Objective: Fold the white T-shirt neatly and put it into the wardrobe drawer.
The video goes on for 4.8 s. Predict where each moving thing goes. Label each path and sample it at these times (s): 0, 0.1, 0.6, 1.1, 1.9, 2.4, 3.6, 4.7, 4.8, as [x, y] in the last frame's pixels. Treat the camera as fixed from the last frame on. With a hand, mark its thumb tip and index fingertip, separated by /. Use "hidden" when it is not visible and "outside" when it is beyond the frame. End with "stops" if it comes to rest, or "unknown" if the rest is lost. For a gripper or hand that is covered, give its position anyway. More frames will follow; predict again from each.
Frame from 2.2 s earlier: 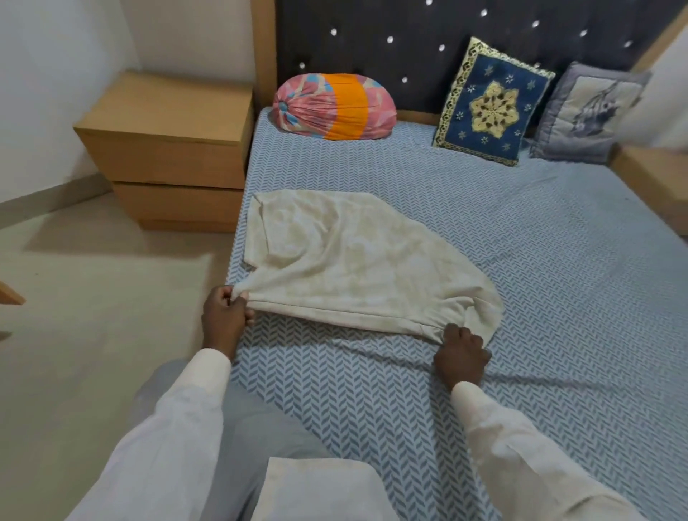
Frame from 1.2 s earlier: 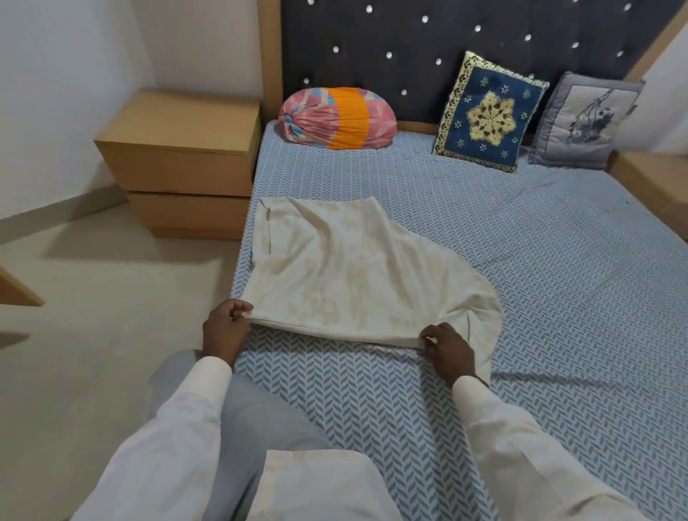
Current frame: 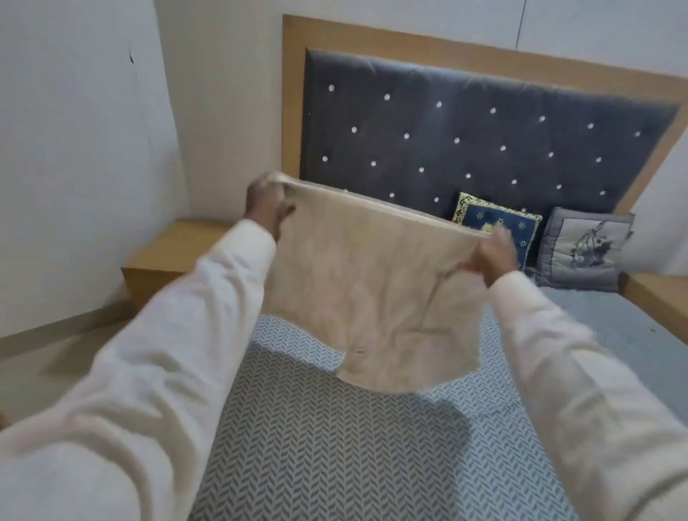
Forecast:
cream-white mottled T-shirt: [376, 285] [376, 228] [363, 283] [355, 373] [393, 480] [362, 353] [377, 368] [372, 366] [368, 366]
left hand: [290, 189]/[292, 185] [266, 129]/[274, 119] [265, 312]/[267, 317] [199, 513]/[214, 468] [284, 392]/[295, 429] [283, 290]/[278, 289] [279, 394]/[277, 398] [280, 390]/[276, 391] [267, 383]/[263, 385]
right hand: [478, 250]/[482, 238] [499, 201]/[497, 189] [458, 310]/[453, 301] [435, 437]/[439, 434] [487, 365]/[478, 381] [479, 299]/[487, 295] [439, 465]/[440, 443] [444, 454]/[450, 450] [439, 452]/[448, 448]

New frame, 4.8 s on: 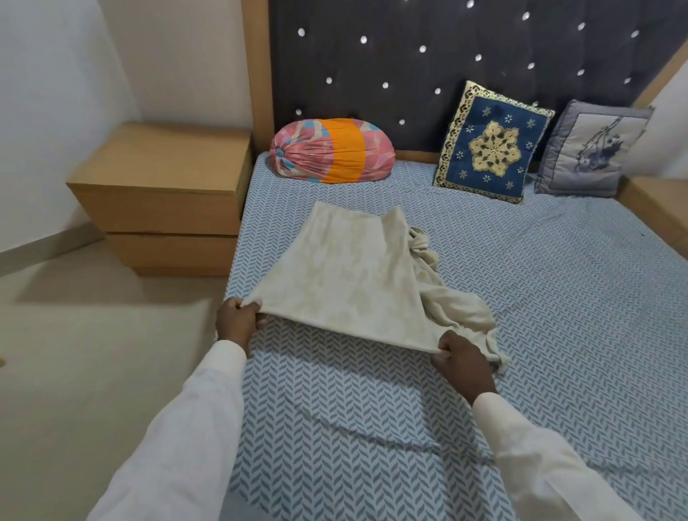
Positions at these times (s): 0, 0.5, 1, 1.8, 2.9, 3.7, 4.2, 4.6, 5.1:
cream-white mottled T-shirt: [365, 283] [349, 357] [387, 123] [347, 289] [349, 379] [359, 372] [370, 371] [372, 365] [376, 366]
left hand: [258, 303]/[254, 306] [203, 408]/[208, 415] [207, 4]/[232, 8] [223, 363]/[222, 364] [247, 433]/[258, 402] [317, 453]/[303, 390] [339, 393]/[321, 354] [353, 389]/[344, 337] [360, 351]/[355, 301]
right hand: [436, 359]/[446, 355] [442, 436]/[462, 432] [549, 71]/[545, 54] [436, 344]/[437, 336] [500, 450]/[511, 453] [573, 508]/[572, 508] [544, 424]/[548, 430] [509, 361]/[518, 362] [508, 317]/[506, 317]

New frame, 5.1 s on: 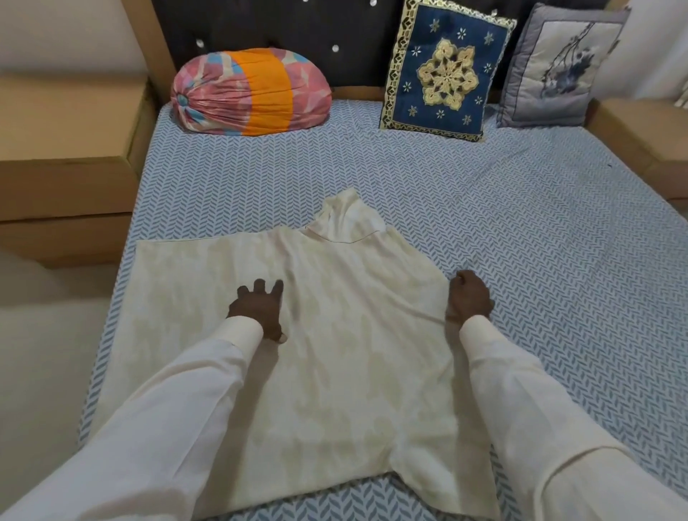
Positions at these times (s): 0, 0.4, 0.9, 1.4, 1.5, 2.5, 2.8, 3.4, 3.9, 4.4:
cream-white mottled T-shirt: [306, 354] [306, 346] [304, 343] [300, 341] [299, 343] [303, 353] [286, 385] [275, 405] [273, 398] [277, 389]
left hand: [283, 341]/[277, 281] [282, 340]/[275, 263] [283, 340]/[271, 256] [274, 335]/[270, 259] [273, 333]/[270, 260] [258, 462]/[251, 423] outside/[150, 514] outside/[92, 519] outside/[107, 501] outside/[77, 517]
right hand: [457, 280]/[457, 279] [439, 253]/[441, 254] [422, 227]/[434, 222] [351, 207]/[355, 208] [346, 214]/[347, 215] [487, 397]/[503, 411] [497, 465]/[509, 464] [386, 482]/[385, 475] [390, 480]/[395, 470] [391, 446]/[389, 447]

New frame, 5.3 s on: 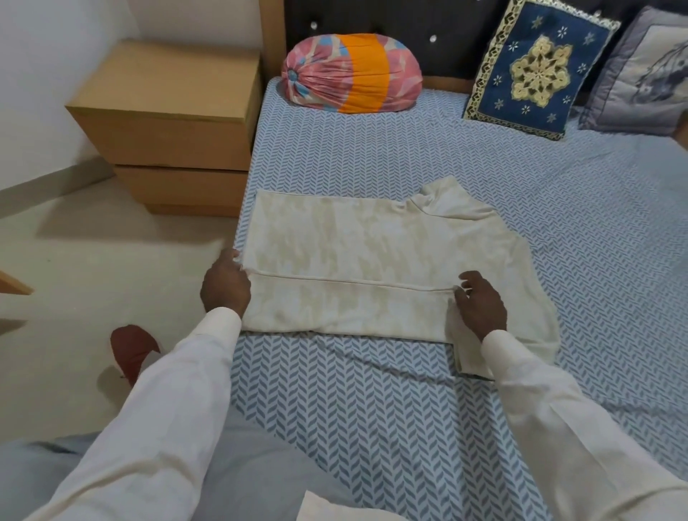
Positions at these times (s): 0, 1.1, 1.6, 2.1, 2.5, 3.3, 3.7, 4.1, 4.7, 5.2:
cream-white mottled T-shirt: [392, 274] [380, 267] [381, 266] [378, 262] [377, 262] [379, 264] [360, 269] [359, 273] [381, 277] [383, 278]
left hand: [244, 273]/[238, 256] [373, 337]/[366, 291] [309, 299]/[314, 280] [251, 274]/[254, 268] [339, 304]/[328, 279] [290, 267]/[277, 262] [268, 206]/[278, 178] [257, 207]/[263, 203] [248, 271]/[256, 266] [344, 269]/[332, 241]
right hand: [457, 289]/[458, 282] [528, 317]/[534, 316] [482, 264]/[502, 244] [501, 255]/[504, 251] [525, 303]/[543, 299] [404, 250]/[404, 248] [409, 208]/[407, 200] [417, 216]/[418, 210] [430, 266]/[432, 260] [407, 250]/[415, 230]

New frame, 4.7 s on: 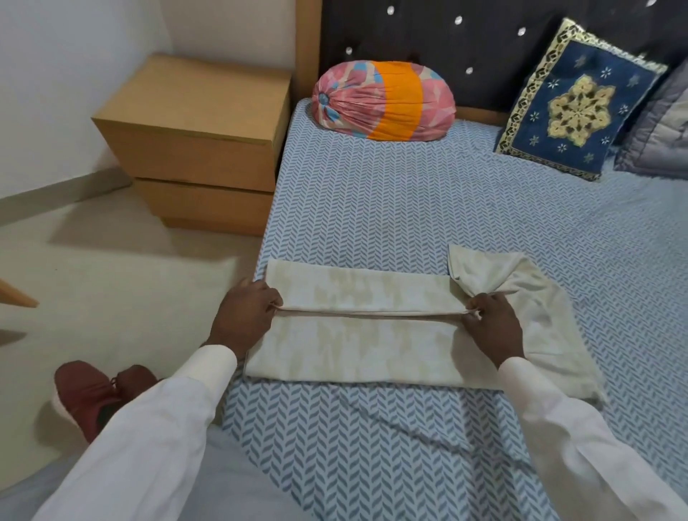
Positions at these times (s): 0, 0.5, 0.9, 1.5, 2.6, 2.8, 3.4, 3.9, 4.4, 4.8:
cream-white mottled T-shirt: [414, 328] [414, 327] [408, 329] [405, 327] [407, 328] [407, 329] [406, 328] [406, 331] [400, 331] [400, 333]
left hand: [269, 311]/[278, 306] [375, 318]/[361, 283] [375, 328]/[359, 289] [375, 330]/[358, 292] [376, 330]/[359, 291] [376, 330]/[358, 292] [375, 330]/[358, 291] [375, 330]/[359, 291] [338, 299]/[325, 271] [319, 297]/[309, 260]
right hand: [466, 318]/[469, 311] [440, 296]/[449, 274] [525, 280]/[544, 274] [560, 300]/[565, 316] [524, 322]/[532, 319] [536, 337]/[545, 345] [556, 310]/[555, 305] [548, 315]/[575, 314] [509, 319]/[531, 298] [505, 317]/[547, 297]

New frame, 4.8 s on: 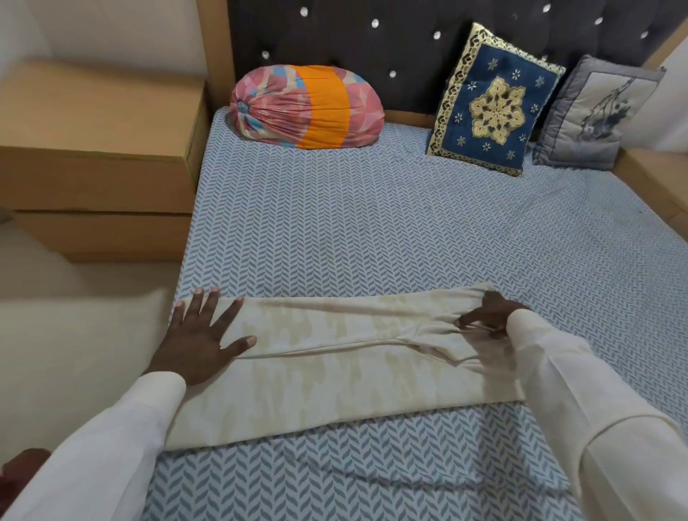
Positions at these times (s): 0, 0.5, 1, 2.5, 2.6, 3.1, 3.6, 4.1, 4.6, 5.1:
cream-white mottled T-shirt: [349, 360] [363, 359] [370, 365] [395, 361] [396, 368] [316, 415] [342, 386] [387, 376] stops
left hand: [250, 337]/[237, 293] [235, 362]/[211, 330] [182, 430]/[156, 433] [260, 413]/[249, 394] [244, 421]/[239, 407] [94, 508]/[85, 502] [265, 483]/[255, 415] [327, 467]/[321, 429] [332, 453]/[322, 418] [318, 439]/[312, 418]
right hand: [454, 325]/[490, 298] [379, 339]/[381, 316] [181, 344]/[205, 327] [223, 364]/[254, 316] [223, 357]/[240, 330] [99, 419]/[116, 345] [354, 380]/[348, 320] [439, 358]/[428, 312] [449, 391]/[468, 346] [479, 407]/[485, 406]

